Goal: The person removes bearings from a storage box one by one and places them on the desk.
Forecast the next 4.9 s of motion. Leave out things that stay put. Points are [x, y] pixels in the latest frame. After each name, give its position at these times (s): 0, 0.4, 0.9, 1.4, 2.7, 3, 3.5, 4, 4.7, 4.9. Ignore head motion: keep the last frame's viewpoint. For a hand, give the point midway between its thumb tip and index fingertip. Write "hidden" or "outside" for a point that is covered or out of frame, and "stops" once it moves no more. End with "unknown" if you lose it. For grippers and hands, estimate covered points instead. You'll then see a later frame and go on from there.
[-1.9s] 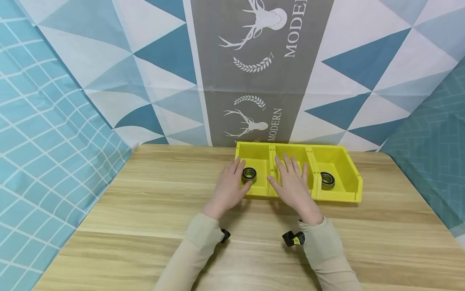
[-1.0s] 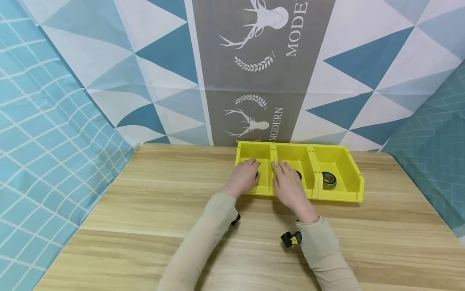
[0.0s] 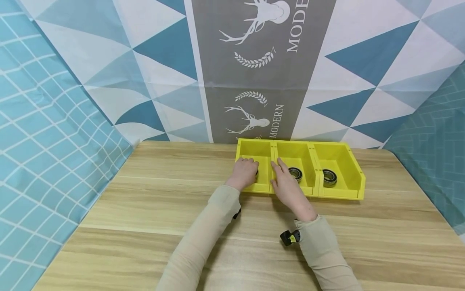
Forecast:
left hand: [251, 171] [251, 171] [254, 174] [256, 173] [259, 169] [257, 168] [258, 168] [259, 167] [258, 163] [258, 163]

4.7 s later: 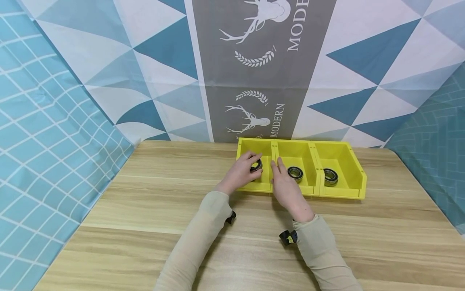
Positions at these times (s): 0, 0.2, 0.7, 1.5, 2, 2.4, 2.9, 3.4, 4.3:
black and silver bearing: [256, 165] [255, 166] [252, 170] [249, 179] [244, 182] [244, 186] [246, 192] [244, 197] [245, 204]
left hand: [259, 163] [259, 162] [256, 168] [255, 181] [250, 185] [250, 189] [250, 196] [249, 203] [245, 213]

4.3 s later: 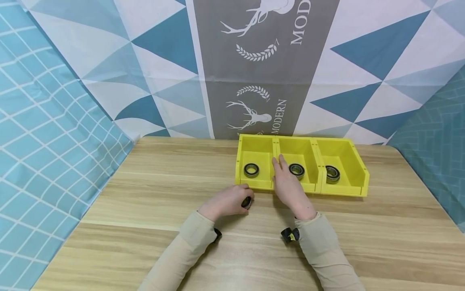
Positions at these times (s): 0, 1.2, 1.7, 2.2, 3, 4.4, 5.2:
left hand: [246, 211] [245, 212] [244, 211] [244, 210] [255, 184] [251, 167] [254, 171]

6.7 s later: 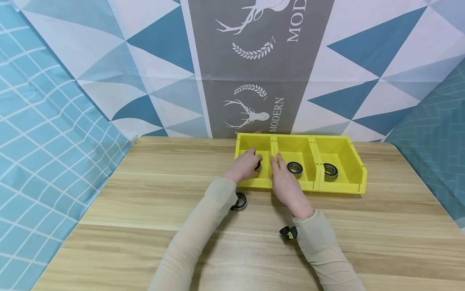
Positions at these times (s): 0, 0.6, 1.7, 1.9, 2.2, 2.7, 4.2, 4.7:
black and silver bearing: [257, 165] [256, 166] [255, 177] [256, 182] [258, 189] [262, 200] [263, 206] [262, 205]
left hand: [256, 167] [257, 169] [256, 180] [257, 186] [258, 194] [262, 206] [262, 211] [264, 208]

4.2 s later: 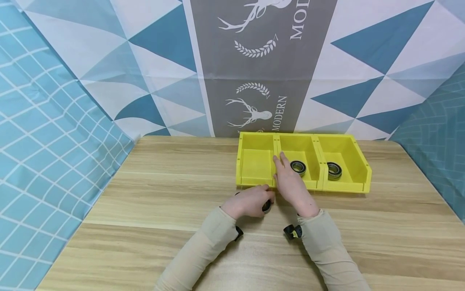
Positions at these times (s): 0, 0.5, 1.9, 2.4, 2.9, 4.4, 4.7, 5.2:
left hand: [265, 210] [267, 207] [240, 162] stops
right hand: [272, 165] [272, 165] [273, 164] [287, 161] [288, 165] stops

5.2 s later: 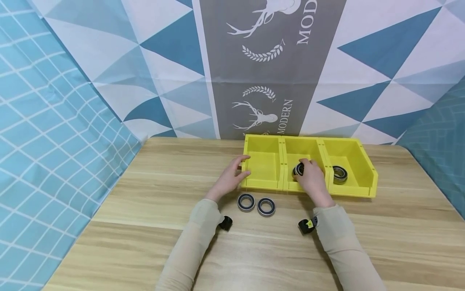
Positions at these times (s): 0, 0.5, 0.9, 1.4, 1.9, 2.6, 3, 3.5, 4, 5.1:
black and silver bearing: [301, 169] [301, 169] [300, 169] [301, 170] [301, 173] [300, 182] [300, 188] [296, 194] [292, 202] [289, 207]
right hand: [295, 168] [296, 169] [296, 169] [295, 169] [295, 173] [291, 183] [291, 188] [286, 195] [282, 204] [280, 212]

